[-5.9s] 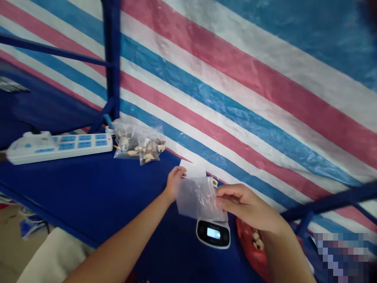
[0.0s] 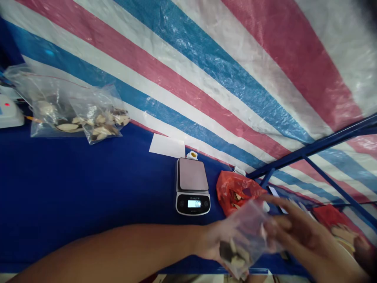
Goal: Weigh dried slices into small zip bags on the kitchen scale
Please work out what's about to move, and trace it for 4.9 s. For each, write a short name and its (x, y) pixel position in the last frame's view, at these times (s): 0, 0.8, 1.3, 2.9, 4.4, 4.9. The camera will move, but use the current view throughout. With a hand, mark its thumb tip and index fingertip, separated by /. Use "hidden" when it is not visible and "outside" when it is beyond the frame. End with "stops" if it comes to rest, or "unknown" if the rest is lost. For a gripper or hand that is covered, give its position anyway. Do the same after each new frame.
small clear zip bag: (243, 240) (199, 175) stops
handful of dried slices: (235, 255) (195, 171) stops
right hand: (264, 227)/(254, 201) (248, 203)/(243, 206) (238, 199)/(236, 197) unknown

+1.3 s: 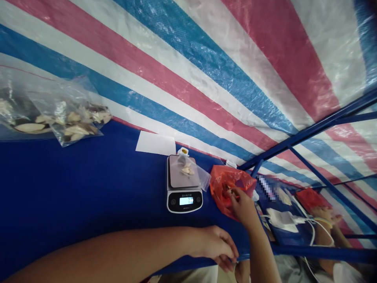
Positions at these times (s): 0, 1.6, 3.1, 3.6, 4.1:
left hand: (234, 263)/(236, 258) (234, 264)/(234, 250) (240, 262)/(235, 252) stops

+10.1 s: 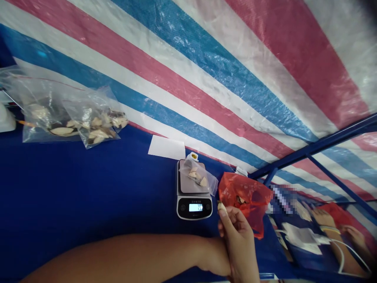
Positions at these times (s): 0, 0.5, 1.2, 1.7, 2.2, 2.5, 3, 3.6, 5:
pale dried slice: (221, 208) (228, 195) (216, 186) hidden hidden hidden hidden hidden hidden
right hand: (221, 209)/(222, 212) (229, 199)/(229, 199) (221, 185)/(220, 190) (228, 190)/(224, 198) (227, 191)/(222, 198) (226, 191)/(221, 197) (226, 191)/(221, 197) (251, 211)/(245, 198) unknown

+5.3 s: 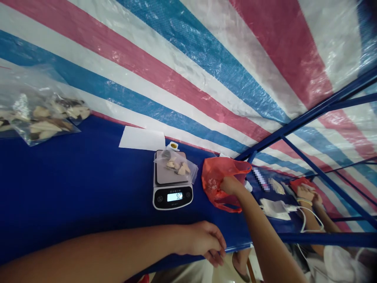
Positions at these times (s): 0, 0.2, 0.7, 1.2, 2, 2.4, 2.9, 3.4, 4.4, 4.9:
small pale dried slice: hidden hidden hidden hidden hidden hidden hidden (220, 176) (211, 172) (210, 172)
left hand: (221, 255)/(224, 247) (221, 257)/(225, 249) (222, 248)/(220, 245) (223, 231)/(225, 220) (129, 141)/(131, 142) (134, 152)/(136, 152) (136, 154)/(137, 151) (162, 171)/(170, 159) (152, 137)/(135, 152) (170, 150)/(173, 144)
right hand: (219, 177)/(219, 177) (224, 187)/(225, 188) (219, 174)/(219, 175) (228, 191)/(227, 193) (202, 176)/(200, 177) (214, 169)/(211, 172) (214, 170)/(215, 173) (210, 178)/(205, 182) (199, 170)/(196, 174) (199, 172)/(195, 173)

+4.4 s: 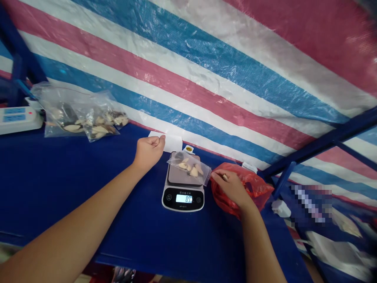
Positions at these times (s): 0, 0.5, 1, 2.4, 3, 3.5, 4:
left hand: (165, 136)/(150, 148) (179, 149)/(184, 144) (171, 147)/(176, 157) (185, 157)/(191, 149) (190, 161)/(197, 153) (181, 151)/(187, 143) (180, 149)/(186, 142)
right hand: (212, 174)/(209, 178) (211, 176)/(208, 178) (212, 174)/(208, 176) (210, 176)/(208, 177) (213, 176)/(213, 182) stops

